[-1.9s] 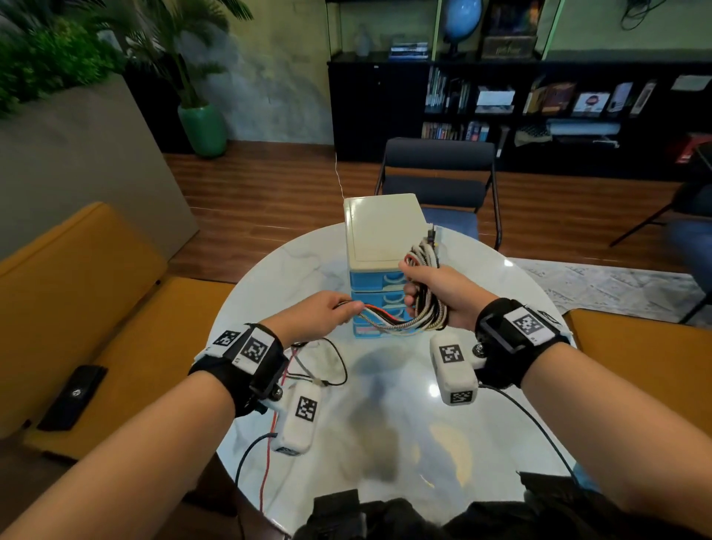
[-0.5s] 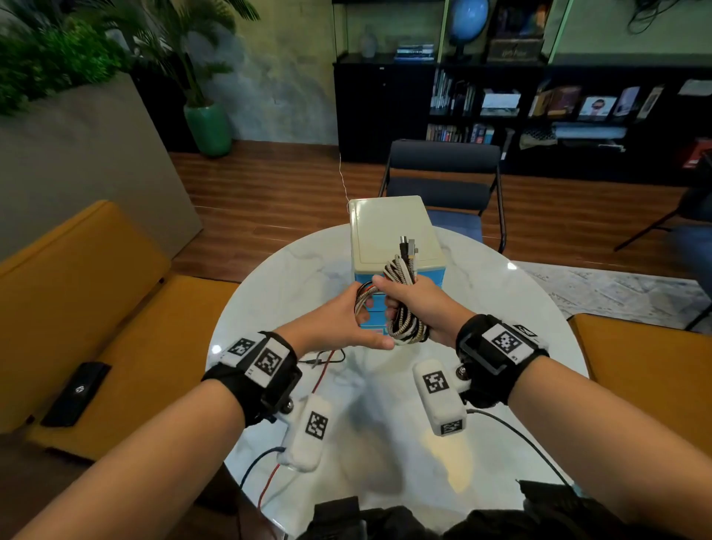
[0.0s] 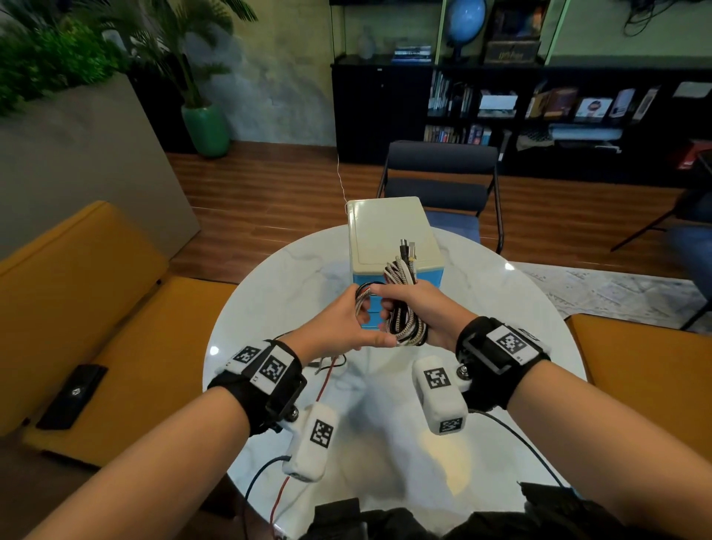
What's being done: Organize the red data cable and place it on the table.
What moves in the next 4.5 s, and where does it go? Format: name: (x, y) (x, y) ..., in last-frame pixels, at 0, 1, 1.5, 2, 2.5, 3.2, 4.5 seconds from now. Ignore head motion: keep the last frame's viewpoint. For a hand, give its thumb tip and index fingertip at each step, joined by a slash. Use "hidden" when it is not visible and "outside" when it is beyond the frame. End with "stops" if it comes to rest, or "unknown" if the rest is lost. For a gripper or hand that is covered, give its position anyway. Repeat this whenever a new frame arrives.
bundle of red, black and white data cables: (402, 301) (405, 292) (397, 302) (393, 302) (402, 281) (411, 282) (378, 324)
left hand: (401, 342)/(383, 293) (365, 294)/(366, 316) (394, 288)/(393, 310) (389, 303)/(391, 326) (399, 312)/(386, 318) (414, 342)/(397, 348) (347, 287)/(365, 296)
right hand: (369, 290)/(371, 296) (378, 270)/(383, 285) (385, 255)/(366, 273) (362, 283)/(360, 293) (379, 270)/(379, 264) (392, 265)/(396, 265) (356, 306)/(355, 316)

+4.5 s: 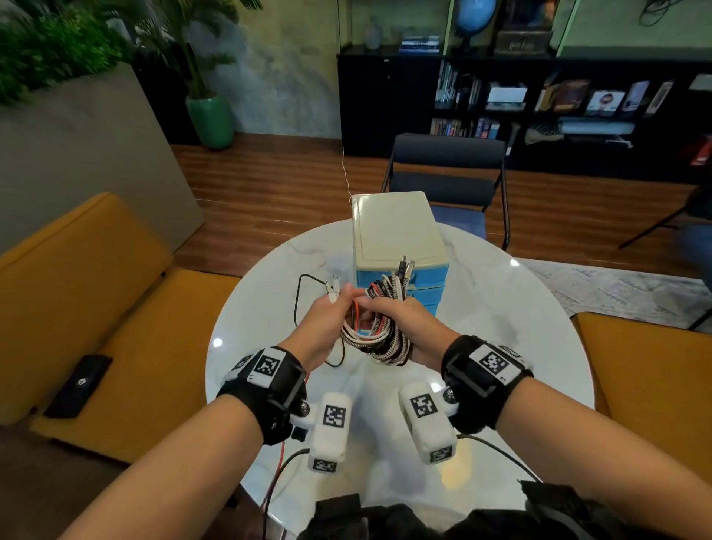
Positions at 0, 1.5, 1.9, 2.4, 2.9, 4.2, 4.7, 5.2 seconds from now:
bundle of red, black and white data cables: (380, 321) (390, 319) (389, 317) (399, 307) (415, 299) (436, 261) (416, 285) (400, 304)
left hand: (350, 283)/(368, 293) (372, 281)/(388, 311) (376, 275)/(389, 299) (361, 276)/(364, 295) (354, 278)/(359, 290) (377, 346)/(362, 366) (366, 303)/(360, 318) (370, 285)/(364, 296)
right hand: (358, 302)/(358, 313) (365, 317)/(361, 314) (364, 311)/(361, 311) (375, 299)/(372, 304) (387, 294)/(386, 289) (422, 247)/(424, 244) (391, 279)/(389, 273) (369, 295)/(364, 287)

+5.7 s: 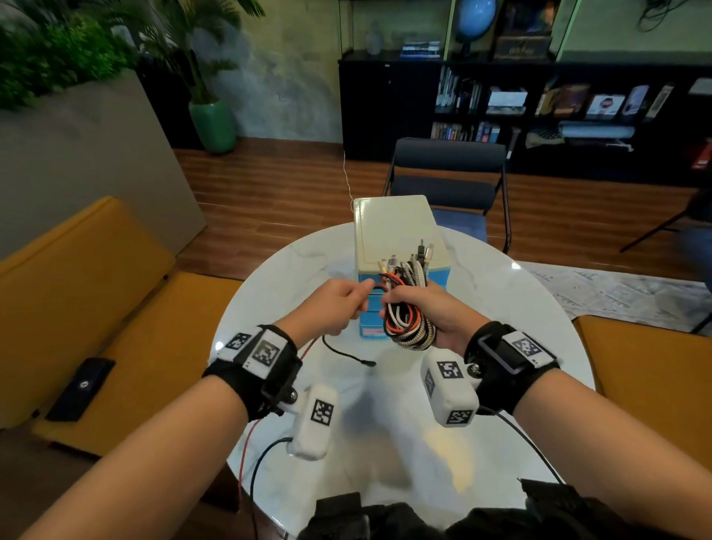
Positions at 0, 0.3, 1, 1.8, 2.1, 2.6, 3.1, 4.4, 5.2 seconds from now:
bundle of red, black and white data cables: (407, 306) (423, 302) (409, 306) (411, 315) (406, 321) (414, 303) (400, 307) (415, 299) (427, 281)
left hand: (371, 277)/(364, 306) (362, 294)/(364, 308) (404, 303)/(404, 319) (379, 312)/(373, 307) (383, 310)/(364, 285) (343, 291)/(347, 304) (392, 295)/(395, 309) (364, 268)/(357, 296) (382, 292)/(377, 311)
right hand: (385, 299)/(384, 295) (398, 295)/(398, 286) (379, 297)/(379, 290) (386, 312)/(379, 306) (381, 310)/(369, 314) (392, 295)/(391, 296) (372, 275)/(363, 284) (399, 288)/(392, 295) (410, 262)/(411, 260)

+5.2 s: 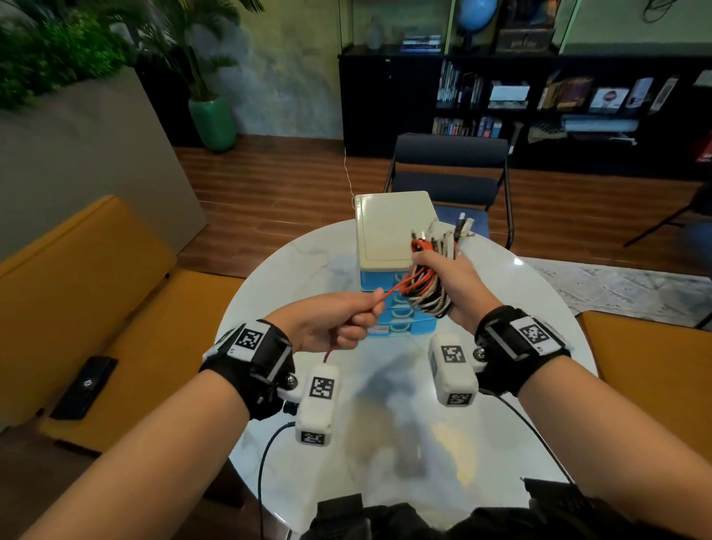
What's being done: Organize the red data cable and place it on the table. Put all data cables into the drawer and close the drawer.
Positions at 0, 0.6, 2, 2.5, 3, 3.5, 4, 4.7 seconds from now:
bundle of red, black and white data cables: (429, 278) (418, 309) (407, 311) (402, 312) (394, 323) (390, 315) (396, 306) (422, 273)
blue plastic drawer: (397, 277) (397, 277) (397, 277) (397, 277) (397, 277) (397, 277) (397, 277) (420, 285)
left hand: (384, 290)/(379, 309) (379, 293)/(375, 305) (376, 318)/(408, 257) (386, 316)/(386, 290) (382, 327)/(378, 306) (384, 324)/(384, 303) (387, 269)/(391, 257) (381, 293)/(386, 263)
right hand: (412, 259)/(413, 257) (393, 296)/(388, 303) (381, 309)/(381, 306) (375, 318)/(387, 310) (372, 330)/(377, 322) (392, 335)/(387, 313) (407, 319)/(407, 294) (436, 305)/(423, 282)

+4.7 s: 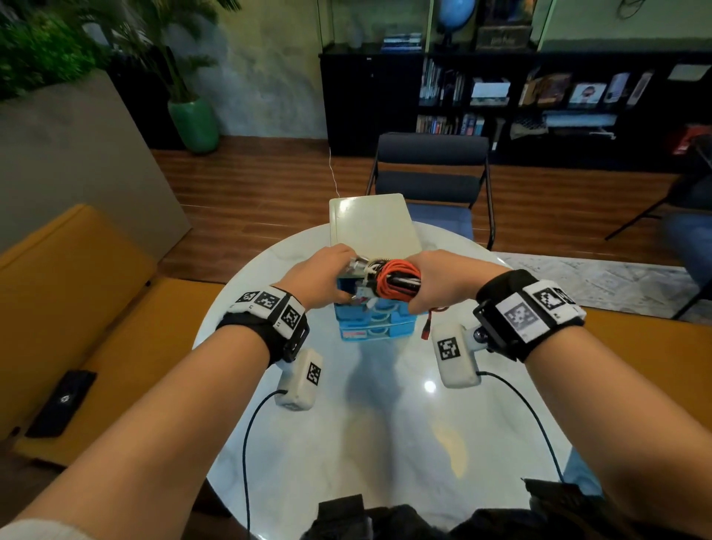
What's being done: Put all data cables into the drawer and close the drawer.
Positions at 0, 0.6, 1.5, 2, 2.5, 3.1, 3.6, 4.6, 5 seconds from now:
bundle of red, black and white data cables: (392, 279) (386, 298) (374, 294) (372, 295) (371, 300) (369, 298) (371, 299) (372, 292) (375, 289)
left hand: (353, 300)/(358, 269) (357, 321)/(362, 261) (363, 284)/(364, 262) (367, 281)/(358, 272) (364, 281)/(359, 282) (362, 275)/(363, 261) (360, 272)/(364, 262) (372, 347)/(370, 268) (369, 322)/(367, 270)
right hand: (406, 312)/(394, 289) (407, 322)/(423, 313) (374, 314)/(392, 295) (377, 313)/(391, 300) (371, 307)/(369, 283) (368, 307)/(373, 299) (389, 317)/(369, 304) (385, 298)/(379, 299) (391, 281)/(386, 272)

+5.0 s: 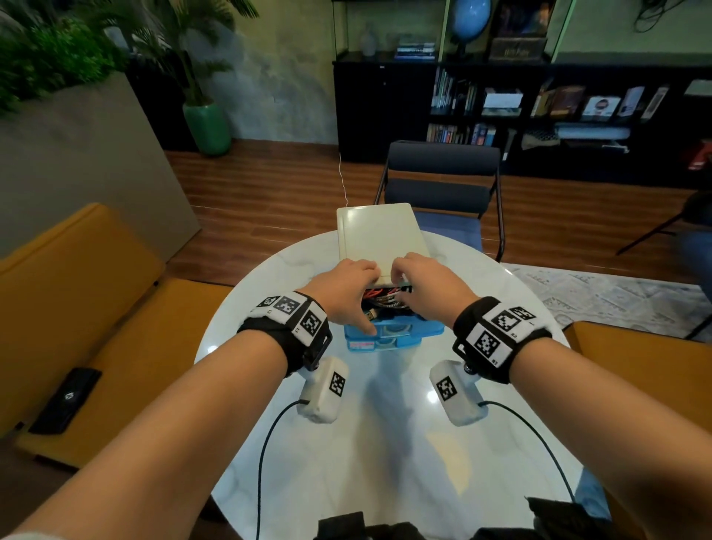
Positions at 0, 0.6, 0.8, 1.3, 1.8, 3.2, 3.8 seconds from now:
blue plastic drawer: (390, 317) (385, 305) (385, 300) (391, 298) (387, 296) (383, 295) (382, 284)
left hand: (377, 334)/(376, 281) (371, 308)/(375, 274) (370, 303)/(375, 275) (370, 291)/(375, 278) (345, 303)/(348, 294) (355, 298)/(368, 275) (367, 295)/(371, 265)
right hand: (400, 293)/(396, 284) (397, 287)/(390, 275) (396, 283)/(395, 273) (412, 287)/(395, 281) (393, 285)/(387, 287) (385, 290)/(383, 272) (394, 285)/(389, 268)

